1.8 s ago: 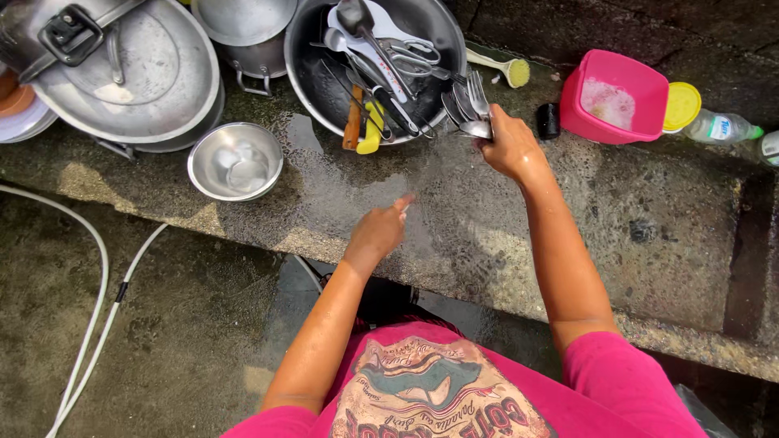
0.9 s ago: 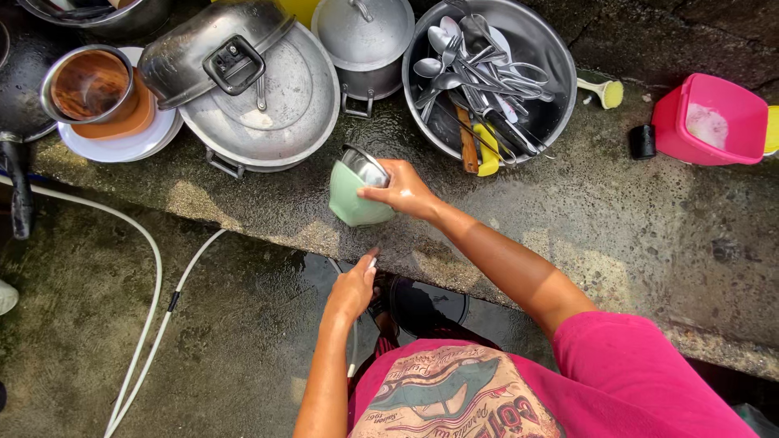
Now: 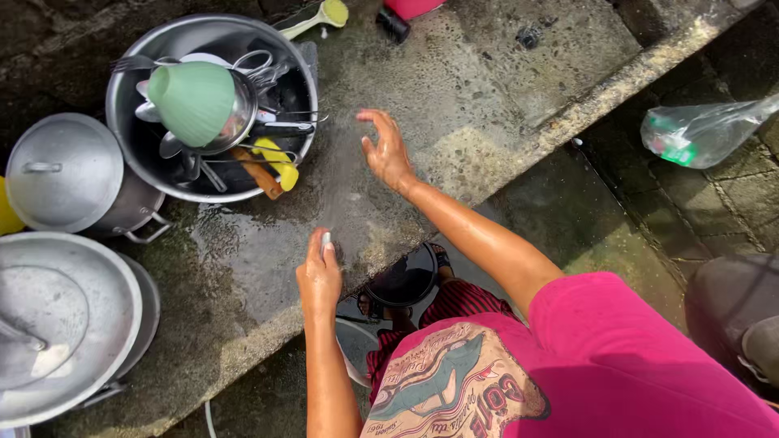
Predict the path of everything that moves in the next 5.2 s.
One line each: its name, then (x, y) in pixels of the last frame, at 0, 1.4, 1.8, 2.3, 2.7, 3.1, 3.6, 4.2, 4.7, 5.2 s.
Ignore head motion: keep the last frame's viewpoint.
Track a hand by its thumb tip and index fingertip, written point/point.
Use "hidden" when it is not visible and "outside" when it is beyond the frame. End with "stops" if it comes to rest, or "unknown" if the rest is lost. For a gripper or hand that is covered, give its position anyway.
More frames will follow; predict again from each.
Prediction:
small black cup: (392, 23) (293, 49) (270, 67) hidden hidden hidden hidden hidden hidden hidden
gray scouring pad: (308, 61) (308, 61) (308, 61) (308, 61) (308, 61) (308, 61) (373, 74) outside stops
cream dish brush with yellow bristles: (316, 21) (316, 21) (316, 21) (316, 21) (316, 21) (316, 21) (316, 21) (293, 32) outside outside
white water hose: (326, 243) (383, 135) (367, 139) (367, 120) (412, 109) (384, 114) (347, 125) (360, 120) (396, 102) (345, 127)
left hand: (330, 244)/(324, 225) (388, 138)/(375, 128) (371, 141)/(357, 131) (374, 121)/(358, 113) (415, 111)/(405, 98) (392, 116)/(378, 110) (356, 127)/(342, 119) (365, 122)/(349, 117) (400, 105)/(388, 96) (351, 124)/(340, 121)
right hand: (363, 139)/(361, 119) (289, 26)/(290, 41) (280, 83)/(268, 63) (319, 101)/(299, 74) (402, 66)/(398, 65) (417, 51)/(422, 38) (390, 47)/(377, 39) (294, 44)/(276, 29) (430, 10)/(426, 3) outside

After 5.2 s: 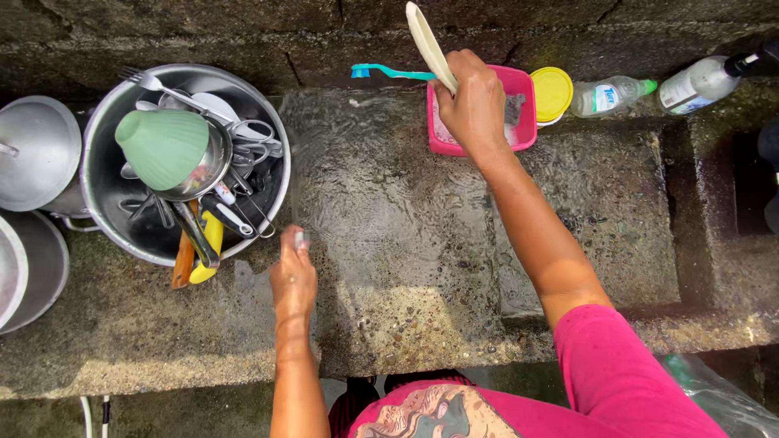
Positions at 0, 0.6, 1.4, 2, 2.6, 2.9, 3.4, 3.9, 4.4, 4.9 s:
cream dish brush with yellow bristles: (436, 57) (402, 67) (459, 253) (526, 249) (504, 189) (346, 284) (336, 291) (392, 122) (302, 119) (374, 150)
teal and white toothbrush: (399, 74) (395, 89) (388, 168) stops
white water hose: (298, 241) (338, 253) (430, 293) (489, 342) (501, 293) (444, 258) (435, 236) (436, 225) (445, 223) (437, 222)
left hand: (303, 243)/(300, 230) (342, 255)/(347, 244) (430, 307)/(435, 274) (496, 262)/(507, 235) (467, 228)/(463, 215) (347, 278)/(345, 263) (337, 314)/(332, 277) (379, 122)/(368, 119) (327, 116)/(320, 119) (374, 162)/(368, 135)
right hand: (437, 84)/(448, 73) (414, 102)/(424, 80) (456, 267)/(465, 244) (490, 367)/(474, 354) (514, 320)/(497, 300) (462, 275)/(450, 267) (445, 250)/(440, 238) (447, 236)/(442, 227) (454, 234)/(450, 227) (449, 233)/(444, 224)

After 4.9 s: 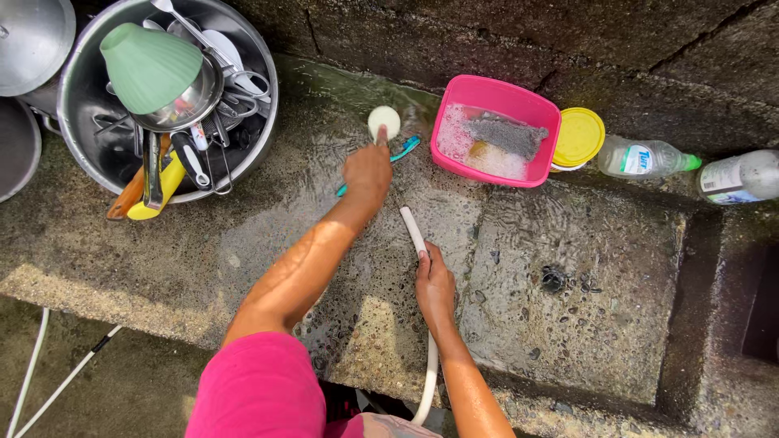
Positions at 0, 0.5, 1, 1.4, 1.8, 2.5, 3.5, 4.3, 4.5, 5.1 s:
cream dish brush with yellow bristles: (379, 144) (397, 65) (382, 97) (378, 131) (378, 131) (373, 128) (465, 100) (451, 104) (445, 44) (398, 95)
pink plastic tub: (495, 131) (495, 131) (495, 131) (497, 140) (329, 235) (230, 250) stops
white water hose: (416, 237) (462, 174) (440, 221) (514, 270) (495, 265) (509, 193) (539, 192) (535, 186) (501, 182) (494, 177)
left hand: (375, 156)/(379, 127) (383, 75)/(425, 50) (379, 97)/(401, 66) (444, 141)/(434, 117) (271, 248)/(267, 229) (380, 126)/(384, 111) (516, 81)/(488, 93) (497, 96)/(471, 102) (477, 39)/(447, 52) (440, 86)/(417, 91)
right hand: (425, 253)/(424, 242) (469, 195)/(470, 168) (439, 247)/(441, 221) (509, 304)/(516, 272) (495, 296)/(500, 261) (504, 216)/(517, 188) (534, 220)/(553, 196) (527, 214)/(543, 191) (496, 211)/(509, 188) (487, 204)/(500, 181)

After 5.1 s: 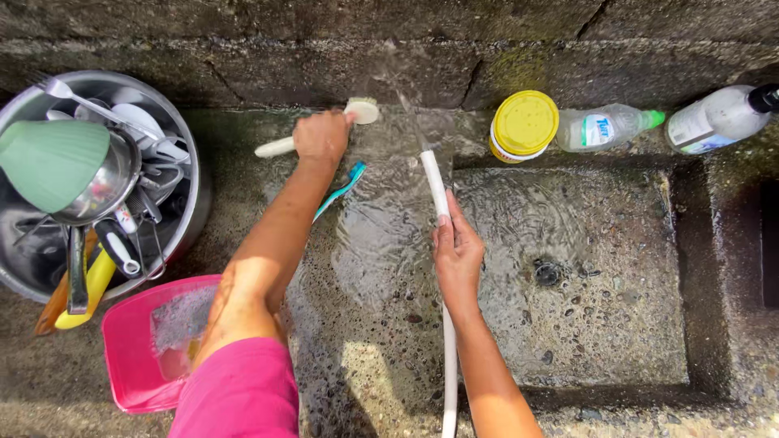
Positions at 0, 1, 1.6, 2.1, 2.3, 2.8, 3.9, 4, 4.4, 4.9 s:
cream dish brush with yellow bristles: (321, 129) (380, 57) (633, 33) outside outside outside outside outside outside outside
white water hose: (438, 192) (609, 155) (644, 159) (652, 154) (700, 105) (640, 108) (612, 35) (638, 43) outside outside
left hand: (362, 109)/(340, 120) (421, 30)/(405, 69) outside/(641, 32) outside outside outside outside unknown
right hand: (438, 222)/(446, 195) (606, 204)/(620, 154) (640, 208)/(651, 158) (646, 206)/(652, 153) (703, 173)/(717, 113) (652, 171)/(661, 113) (634, 80)/(648, 8) (641, 110)/(654, 41) outside outside

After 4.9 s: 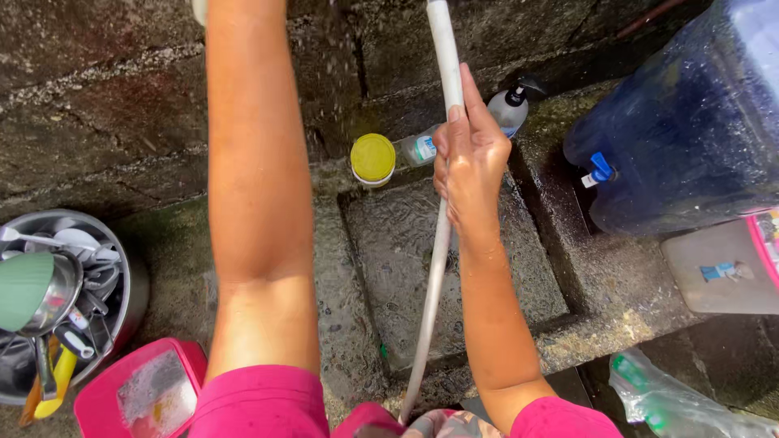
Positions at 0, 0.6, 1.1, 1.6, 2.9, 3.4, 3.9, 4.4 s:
cream dish brush with yellow bristles: (201, 10) (466, 49) (449, 51) (408, 72) (217, 179) (185, 196) (170, 194) (245, 207)
white water hose: (449, 68) (558, 67) (553, 70) (461, 120) (248, 203) (241, 209) (176, 205) (271, 215)
left hand: outside/(349, 15) (495, 12)/(474, 26) outside (421, 34)/(409, 46) (184, 163)/(214, 178) (158, 174)/(179, 179) (132, 161)/(160, 170) (230, 193)/(241, 205)
right hand: (457, 120)/(464, 80) (551, 104)/(564, 69) (548, 111)/(559, 75) (467, 153)/(467, 125) (263, 227)/(260, 199) (254, 227)/(250, 202) (196, 224)/(189, 193) (278, 227)/(278, 207)

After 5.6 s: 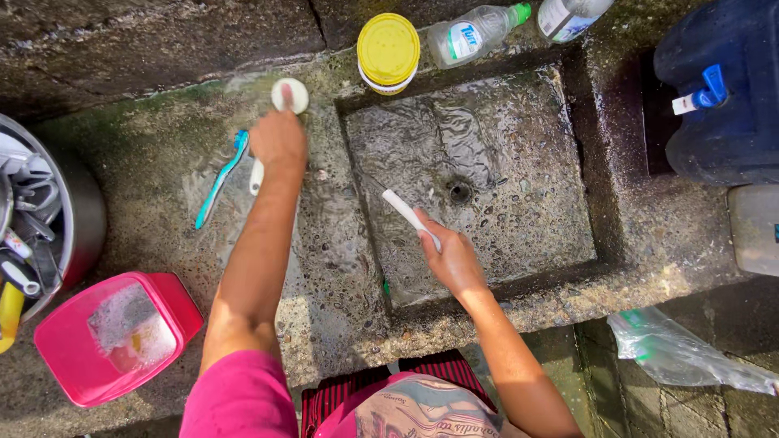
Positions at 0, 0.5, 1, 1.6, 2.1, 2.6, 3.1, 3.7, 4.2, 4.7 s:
cream dish brush with yellow bristles: (275, 131) (354, 172) (502, 89) (468, 115) (560, 89) (578, 140) (564, 187) (535, 119) (507, 204) (440, 228)
white water hose: (411, 217) (530, 183) (582, 169) (609, 172) (631, 214) (646, 218) (624, 212) (611, 200) (593, 201) (514, 235)
left hand: (292, 128)/(293, 120) (357, 160)/(370, 142) (501, 85)/(529, 66) (498, 101)/(516, 75) (581, 101)/(574, 105) (596, 128)/(601, 126) (576, 146)/(576, 132) (541, 125)/(541, 108) (516, 192)/(541, 175) (455, 217)/(468, 211)
right hand: (421, 231)/(419, 207) (530, 206)/(538, 183) (579, 186)/(587, 166) (602, 193)/(613, 171) (630, 236)/(643, 216) (643, 244)/(656, 224) (625, 235)/(637, 212) (612, 221)/(622, 199) (592, 221)/(600, 199) (533, 266)/(532, 244)

